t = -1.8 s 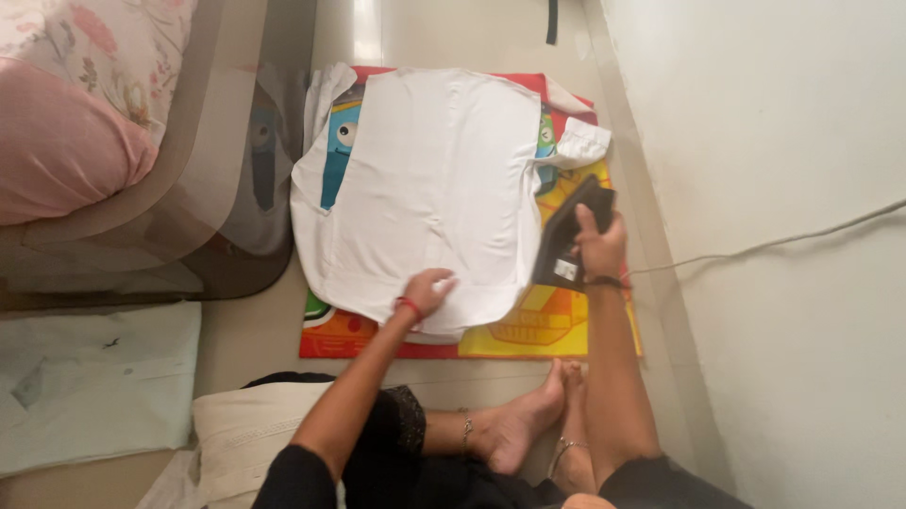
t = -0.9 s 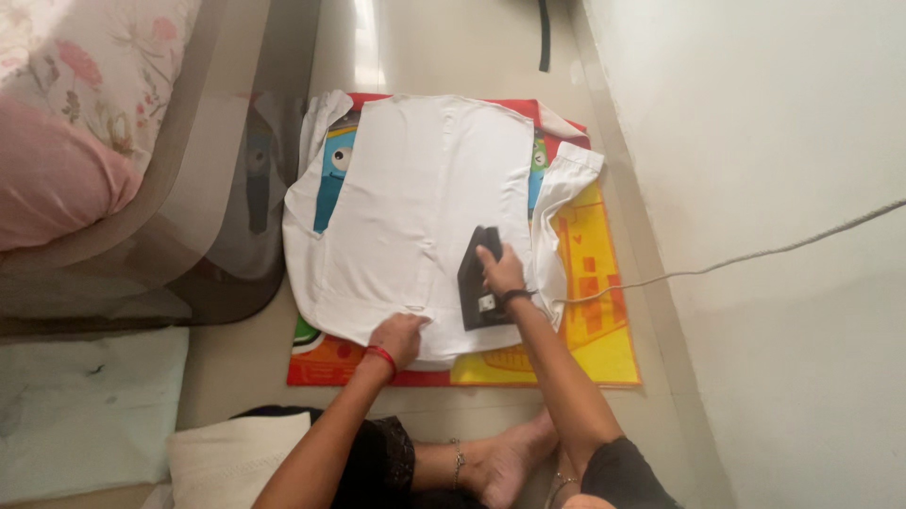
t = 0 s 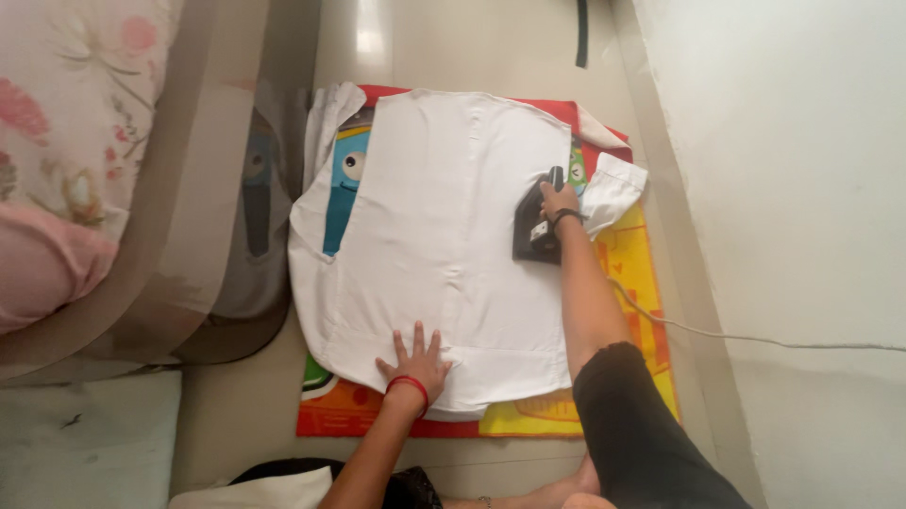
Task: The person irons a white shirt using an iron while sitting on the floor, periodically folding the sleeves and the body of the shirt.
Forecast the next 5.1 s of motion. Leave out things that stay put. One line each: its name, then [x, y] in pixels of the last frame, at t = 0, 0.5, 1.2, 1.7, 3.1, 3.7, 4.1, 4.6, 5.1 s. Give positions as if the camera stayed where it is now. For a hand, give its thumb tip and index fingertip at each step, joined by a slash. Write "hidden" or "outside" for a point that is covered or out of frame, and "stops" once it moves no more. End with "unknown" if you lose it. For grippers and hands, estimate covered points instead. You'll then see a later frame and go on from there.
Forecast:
black corded iron: [539, 219] [500, 308] [499, 221] [501, 310] [448, 271] [527, 194] [530, 219] [418, 229] [462, 152]
left hand: [447, 362]/[436, 330] [424, 374]/[434, 336] [427, 374]/[434, 339] [419, 359]/[418, 329] [401, 315]/[368, 286] [411, 326]/[374, 287] [413, 324]/[395, 288] stops
right hand: [543, 184]/[551, 191] [500, 270]/[510, 275] [501, 185]/[509, 195] [483, 282]/[498, 276] [419, 255]/[443, 250] [515, 152]/[537, 164] [519, 173]/[542, 189] [388, 218]/[414, 212] [440, 117]/[466, 127]

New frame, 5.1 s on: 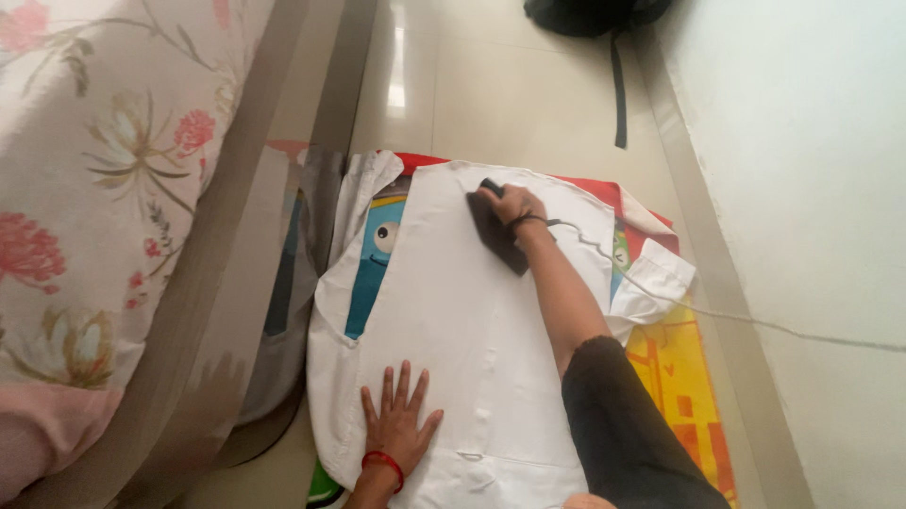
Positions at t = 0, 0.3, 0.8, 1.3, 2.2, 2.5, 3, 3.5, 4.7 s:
black corded iron: [500, 226] [580, 230] [582, 240] [468, 209] [577, 448] [720, 399] [725, 379] [706, 405] [706, 405]
left hand: [440, 414]/[423, 371] [442, 413]/[425, 372] [445, 414]/[426, 372] [448, 416]/[430, 373] [391, 388]/[374, 357] [415, 394]/[407, 362] [459, 422]/[456, 389] [507, 456]/[498, 418] [452, 391]/[450, 382]
right hand: [481, 190]/[503, 200] [582, 186]/[600, 203] [596, 188]/[596, 216] [462, 162]/[484, 180] [550, 379]/[555, 394] [697, 378]/[704, 363] [670, 386]/[694, 374] [643, 416]/[659, 417] [611, 397]/[617, 396]

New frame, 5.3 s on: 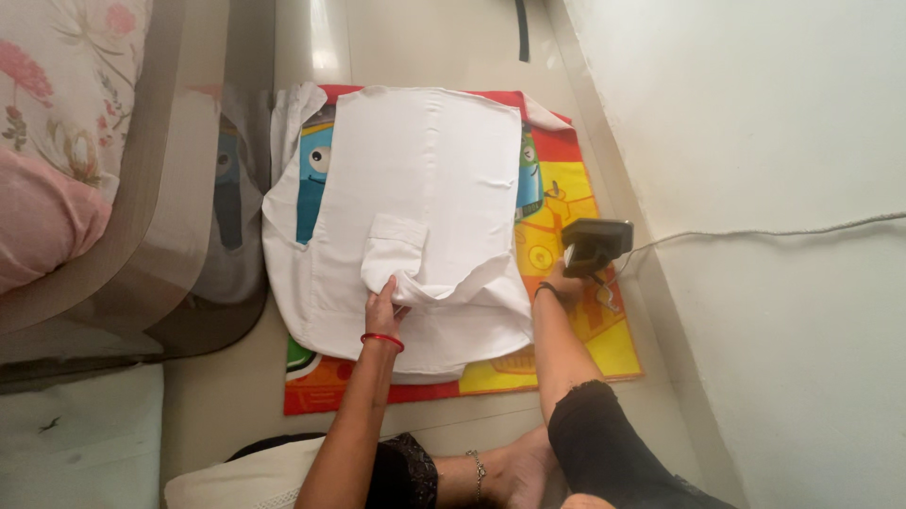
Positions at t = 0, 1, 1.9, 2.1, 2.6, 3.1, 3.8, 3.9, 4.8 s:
white long-sleeved shirt: [413, 233] [413, 241] [398, 244] [387, 242] [389, 232] [379, 235] [386, 242] stops
left hand: [391, 278]/[393, 275] [359, 262]/[370, 251] [304, 276]/[303, 247] [311, 260]/[304, 234] [333, 274]/[329, 277] [408, 294]/[406, 297] [376, 290]/[369, 298] [370, 295]/[365, 300] [277, 307]/[268, 308]
right hand: [559, 259]/[580, 277] [504, 167]/[524, 164] [445, 173]/[452, 159] [457, 189]/[458, 178] [472, 307]/[468, 301] [468, 359]/[462, 342] [468, 359]/[458, 353] stops

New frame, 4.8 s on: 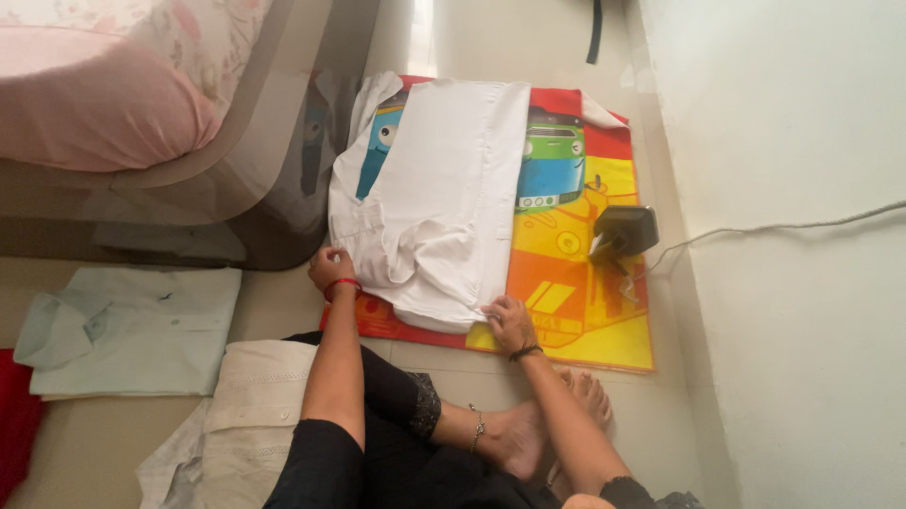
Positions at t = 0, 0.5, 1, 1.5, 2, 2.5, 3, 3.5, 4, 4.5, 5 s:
left hand: [343, 249]/[336, 249] [338, 239]/[331, 241] [342, 137]/[338, 142] [483, 49]/[476, 50] [480, 215]/[472, 203] [489, 281]/[481, 265] [492, 281]/[481, 273] [490, 277]/[482, 271] [487, 287]/[485, 284] [482, 268]/[483, 261] [461, 254]/[461, 238]
right hand: [490, 317]/[485, 311] [490, 317]/[484, 310] [468, 303]/[471, 290] [475, 294]/[473, 284] [481, 288]/[484, 287] [498, 245]/[497, 244] [505, 118]/[510, 127] [486, 102]/[483, 101] [525, 121]/[535, 114] [520, 135]/[534, 121] [477, 255]/[481, 232]

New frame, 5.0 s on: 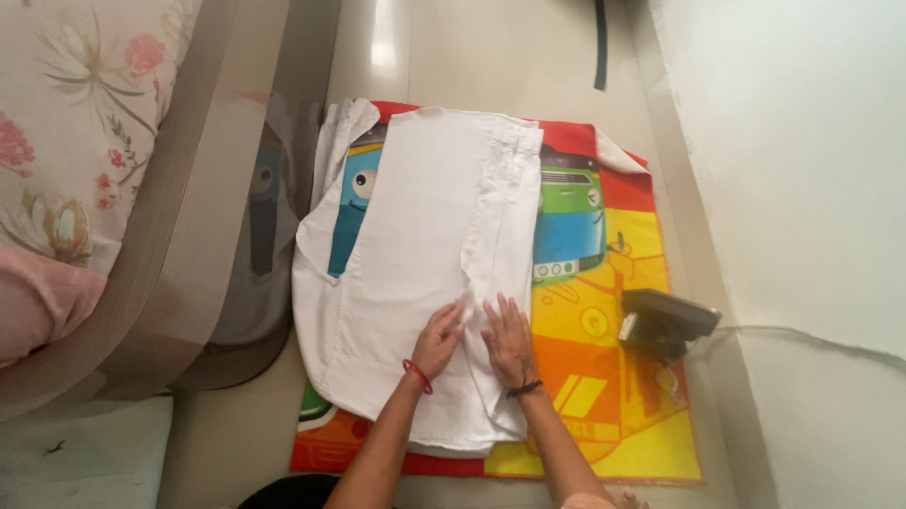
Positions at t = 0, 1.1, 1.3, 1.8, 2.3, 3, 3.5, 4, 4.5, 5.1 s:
black corded iron: [665, 322] [530, 280] [515, 282] [513, 231] [509, 307] [504, 280] [496, 240] [503, 320] [477, 304] [483, 352]
left hand: [462, 325]/[460, 303] [461, 323]/[453, 303] [459, 325]/[452, 307] [451, 328]/[447, 308] [452, 323]/[452, 303] [442, 292]/[436, 295] [450, 313]/[433, 302] [495, 407]/[487, 384] [481, 447]/[476, 441] [424, 347]/[419, 353]
right hand: [485, 332]/[489, 304] [550, 248]/[549, 254] [522, 245]/[527, 254] [520, 195]/[528, 203] [510, 276]/[521, 278] [498, 249]/[504, 252] [493, 208]/[497, 217] [495, 287]/[497, 292] [466, 275]/[471, 284] [469, 322]/[476, 330]

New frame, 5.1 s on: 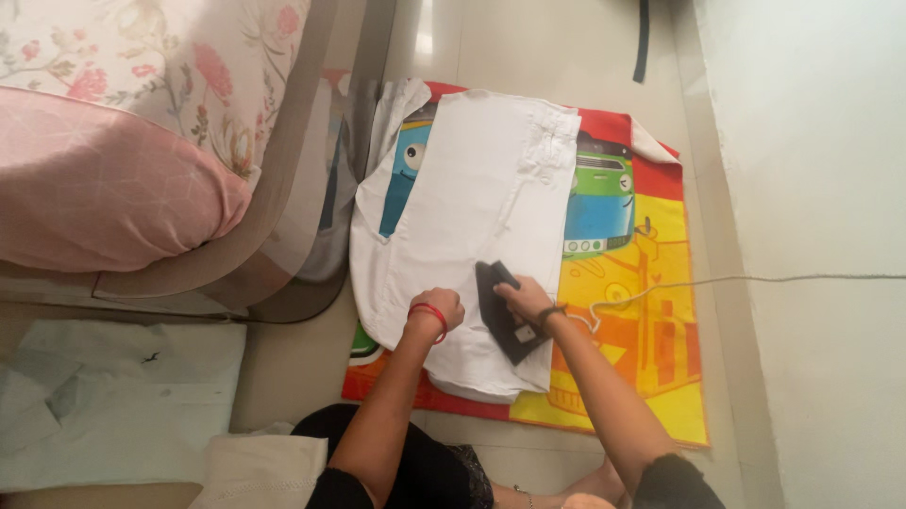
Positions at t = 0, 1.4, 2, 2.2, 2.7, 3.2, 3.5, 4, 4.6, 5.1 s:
black corded iron: [510, 311] [519, 315] [519, 276] [517, 257] [526, 252] [520, 202] [524, 223] [536, 212] [543, 172] [536, 186]
left hand: [457, 305]/[451, 310] [462, 270]/[462, 268] [499, 319]/[497, 323] [496, 323]/[494, 326] [496, 325]/[504, 296] [497, 327]/[502, 291] [499, 332]/[492, 281] [499, 333]/[488, 281] [505, 322]/[501, 282] [503, 325]/[502, 289]
right hand: [498, 286]/[503, 295] [509, 293]/[515, 296] [497, 245]/[521, 260] [494, 226]/[520, 241] [502, 224]/[530, 238] [500, 165]/[529, 183] [508, 179]/[535, 199] [533, 164]/[555, 190] [542, 122]/[558, 150] [533, 140]/[554, 165]

